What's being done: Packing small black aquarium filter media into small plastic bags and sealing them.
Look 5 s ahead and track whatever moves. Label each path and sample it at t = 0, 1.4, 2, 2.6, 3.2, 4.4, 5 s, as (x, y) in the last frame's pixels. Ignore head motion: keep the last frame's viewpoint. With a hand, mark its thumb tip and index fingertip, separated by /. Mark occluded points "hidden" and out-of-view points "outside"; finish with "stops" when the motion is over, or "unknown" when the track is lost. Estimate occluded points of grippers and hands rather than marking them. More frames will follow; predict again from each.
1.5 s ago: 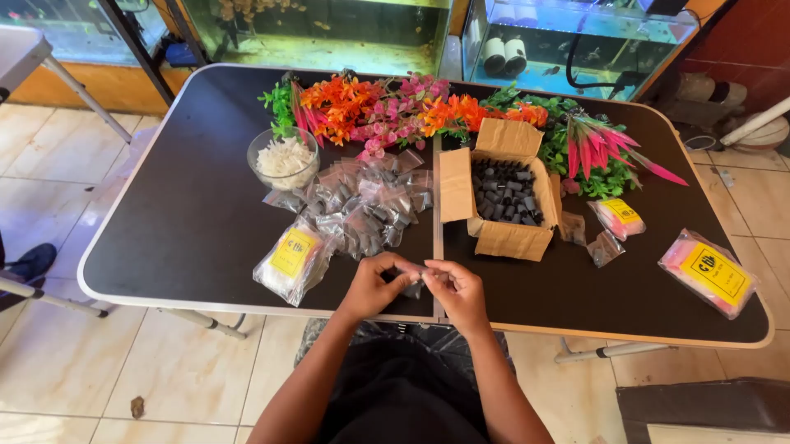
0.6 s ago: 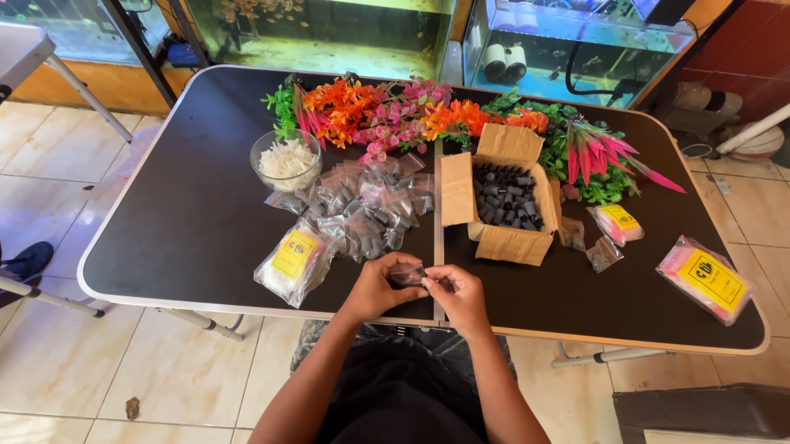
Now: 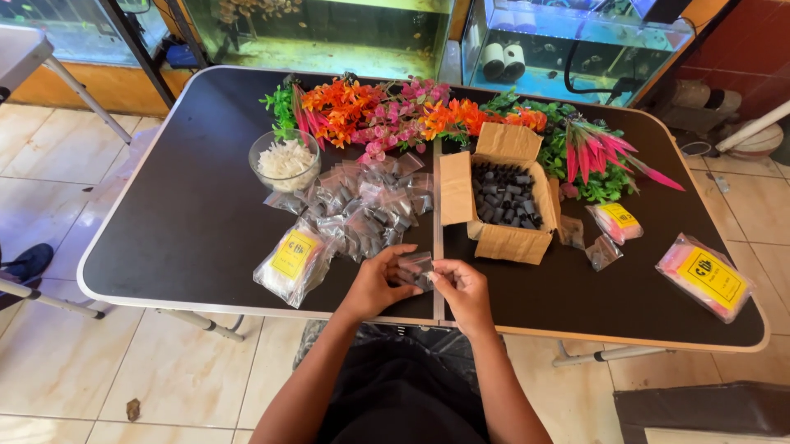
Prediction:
small clear zip bag with black filter media: (415, 270) (415, 277) (419, 284) stops
left hand: (419, 294)/(415, 248) (418, 296)/(423, 254) (418, 272)/(421, 270) (420, 275)/(421, 269) (415, 270)/(419, 269) (422, 276)/(423, 276) (421, 275)/(424, 275)
right hand: (430, 273)/(432, 263) (432, 268)/(429, 263) (426, 272)/(424, 268) (421, 276)/(422, 271) (428, 272)/(427, 268) (431, 275)/(428, 274) (427, 278)/(425, 280)

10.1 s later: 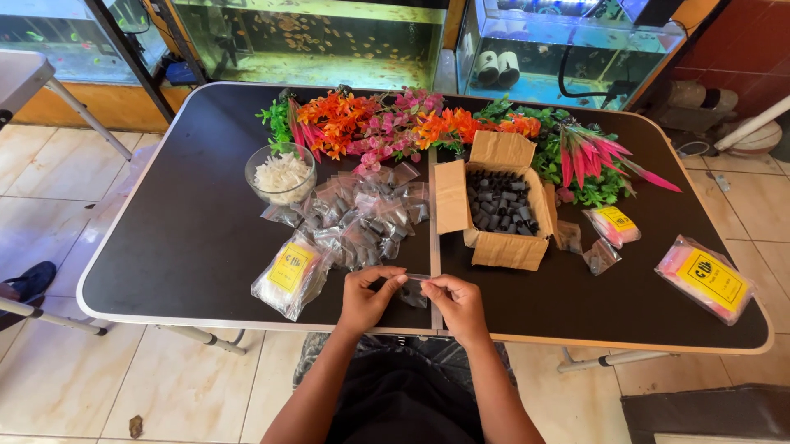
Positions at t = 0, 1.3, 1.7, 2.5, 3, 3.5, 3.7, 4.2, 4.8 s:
small clear zip bag with black filter media: (413, 291) (590, 275) stops
left hand: (405, 277)/(405, 271) (398, 271)/(397, 268) (398, 269)/(397, 266) (395, 268)/(395, 262) (397, 270)/(397, 264) (301, 267)/(289, 251) (275, 258)/(276, 251) (268, 260)/(272, 256) (270, 266)/(269, 257)
right hand: (425, 284)/(421, 284) (603, 266)/(607, 266) (605, 266)/(613, 263) (439, 277)/(435, 275) (430, 281)/(429, 275) (392, 294)/(386, 287) (341, 303)/(325, 299) (327, 289)/(309, 286) (309, 281)/(297, 280)

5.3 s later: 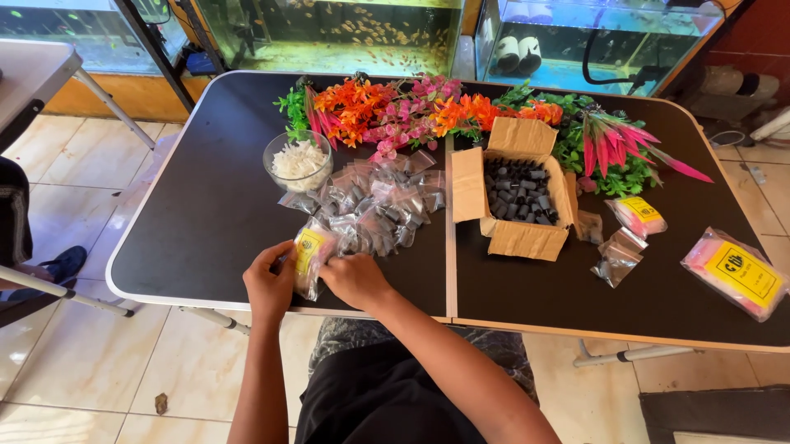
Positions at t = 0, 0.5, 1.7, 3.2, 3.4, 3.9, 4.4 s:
small clear zip bag: hidden (350, 264) (437, 259) (427, 273) stops
left hand: (292, 253)/(289, 245) (292, 256)/(288, 244) (432, 272)/(430, 264) (443, 279)/(444, 276) (442, 279)/(442, 278) stops
right hand: (327, 267)/(321, 268) (358, 274)/(366, 280) (460, 266)/(485, 240) (449, 275)/(445, 274) (451, 272)/(447, 274) (430, 289)/(436, 285) (443, 275)/(435, 278)

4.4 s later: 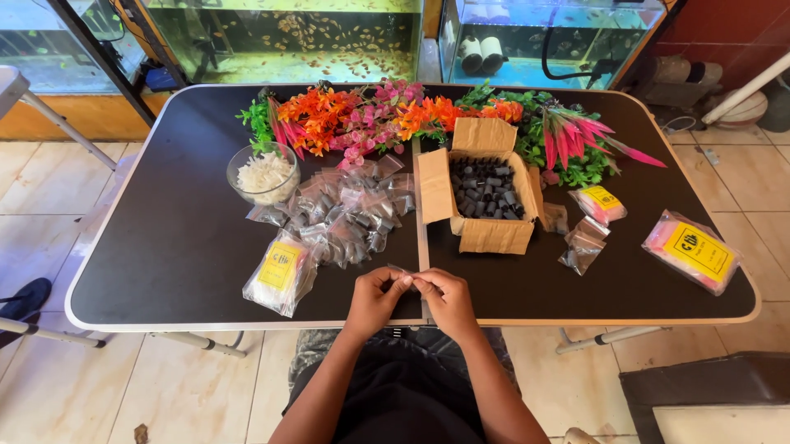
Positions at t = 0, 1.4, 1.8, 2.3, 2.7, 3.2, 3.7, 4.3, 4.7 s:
left hand: (414, 274)/(411, 281) (426, 291)/(418, 259) stops
right hand: (415, 275)/(408, 278) (422, 283)/(429, 280) (427, 280)/(417, 272) (418, 274)/(418, 275) (413, 277)/(414, 268) (414, 284)/(413, 278) (417, 278)/(417, 279) stops

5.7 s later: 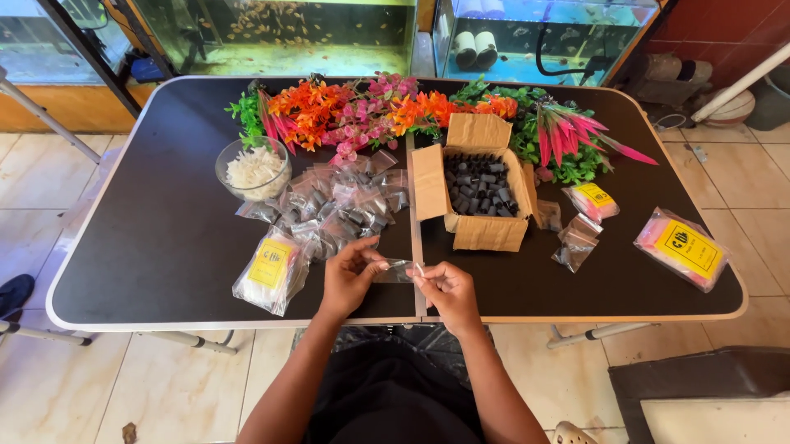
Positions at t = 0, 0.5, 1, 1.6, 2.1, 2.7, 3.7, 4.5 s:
small black cylindrical filter piece: hidden hidden hidden hidden hidden (482, 177) (423, 265) (407, 275)
left hand: (388, 264)/(378, 237) (388, 263)/(377, 239) (420, 303)/(413, 259) (414, 289)/(410, 264) (413, 286)/(406, 255) (413, 287)/(404, 254) (411, 285)/(401, 250) (412, 289)/(408, 259)
right hand: (416, 279)/(422, 278) (417, 278)/(422, 279) (410, 285)/(413, 282) (410, 283)/(412, 279) (436, 259)/(432, 256) (473, 178)/(481, 174) (439, 262)/(436, 264) (416, 271)/(412, 273)

